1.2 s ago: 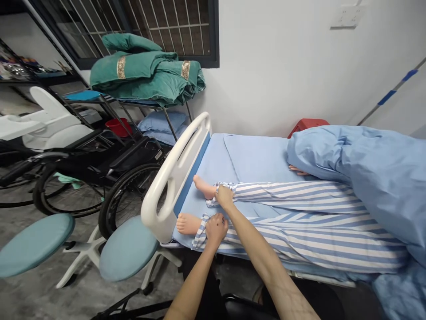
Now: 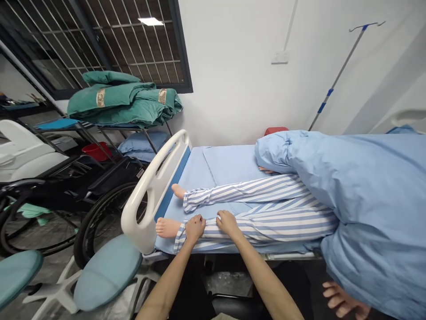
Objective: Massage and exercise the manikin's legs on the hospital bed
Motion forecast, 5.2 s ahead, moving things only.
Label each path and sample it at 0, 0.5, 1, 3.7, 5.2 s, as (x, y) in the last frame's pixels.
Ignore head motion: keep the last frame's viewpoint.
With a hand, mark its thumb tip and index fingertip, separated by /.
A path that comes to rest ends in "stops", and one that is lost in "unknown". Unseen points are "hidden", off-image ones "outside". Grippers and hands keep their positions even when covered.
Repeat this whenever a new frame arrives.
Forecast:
manikin leg in striped pajamas: (243, 191) (243, 191) (243, 191) (232, 190) (238, 188)
left hand: (201, 219)/(202, 221) (201, 219)/(202, 222) (204, 191)/(204, 195) unknown
right hand: (218, 218)/(218, 216) (218, 219)/(220, 219) (219, 220)/(219, 220) (204, 183)/(202, 187) (255, 170)/(254, 175)

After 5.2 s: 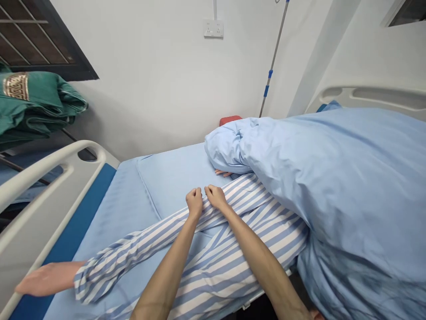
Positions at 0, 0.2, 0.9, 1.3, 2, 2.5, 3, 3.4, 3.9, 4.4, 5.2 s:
manikin leg in striped pajamas: (186, 220) (188, 219) (194, 214) (193, 219) (185, 226) (186, 224) (179, 224) (181, 224) (189, 219) (186, 223) (191, 223)
left hand: (200, 191)/(199, 199) (206, 188)/(206, 195) (228, 179)/(228, 186) (172, 196)/(181, 208) (112, 235)/(125, 243) (141, 220)/(151, 225) (168, 203)/(176, 214) (189, 193)/(195, 203) (216, 181)/(221, 190) (200, 188)/(204, 198) (121, 240)/(125, 243)
right hand: (206, 186)/(206, 194) (213, 182)/(212, 190) (237, 167)/(234, 174) (237, 173)/(236, 177) (127, 234)/(129, 243) (154, 213)/(156, 223) (180, 199)/(181, 209) (199, 189)/(198, 197) (223, 173)/(221, 181) (236, 172)/(235, 177) (123, 236)/(124, 246)

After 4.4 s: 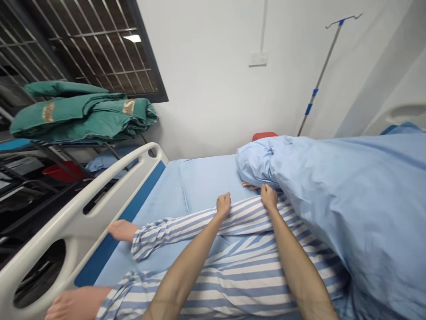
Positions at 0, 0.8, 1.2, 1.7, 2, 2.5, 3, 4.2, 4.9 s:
manikin leg in striped pajamas: (210, 221) (210, 223) (204, 222) (204, 221) (205, 221) (204, 220) (213, 218) (206, 223) (209, 234)
left hand: (227, 193)/(228, 203) (162, 219)/(164, 223) (173, 209)/(177, 217) (192, 201)/(194, 211) (205, 199)/(206, 209) (222, 195)/(222, 205) (242, 190)/(243, 200) (218, 204)/(216, 215) (156, 271)/(155, 284)
right hand: (263, 186)/(261, 190) (164, 216)/(163, 224) (180, 204)/(182, 214) (202, 200)/(202, 209) (213, 197)/(212, 206) (231, 192)/(230, 200) (250, 186)/(249, 195) (258, 197)/(257, 201) (188, 279)/(188, 284)

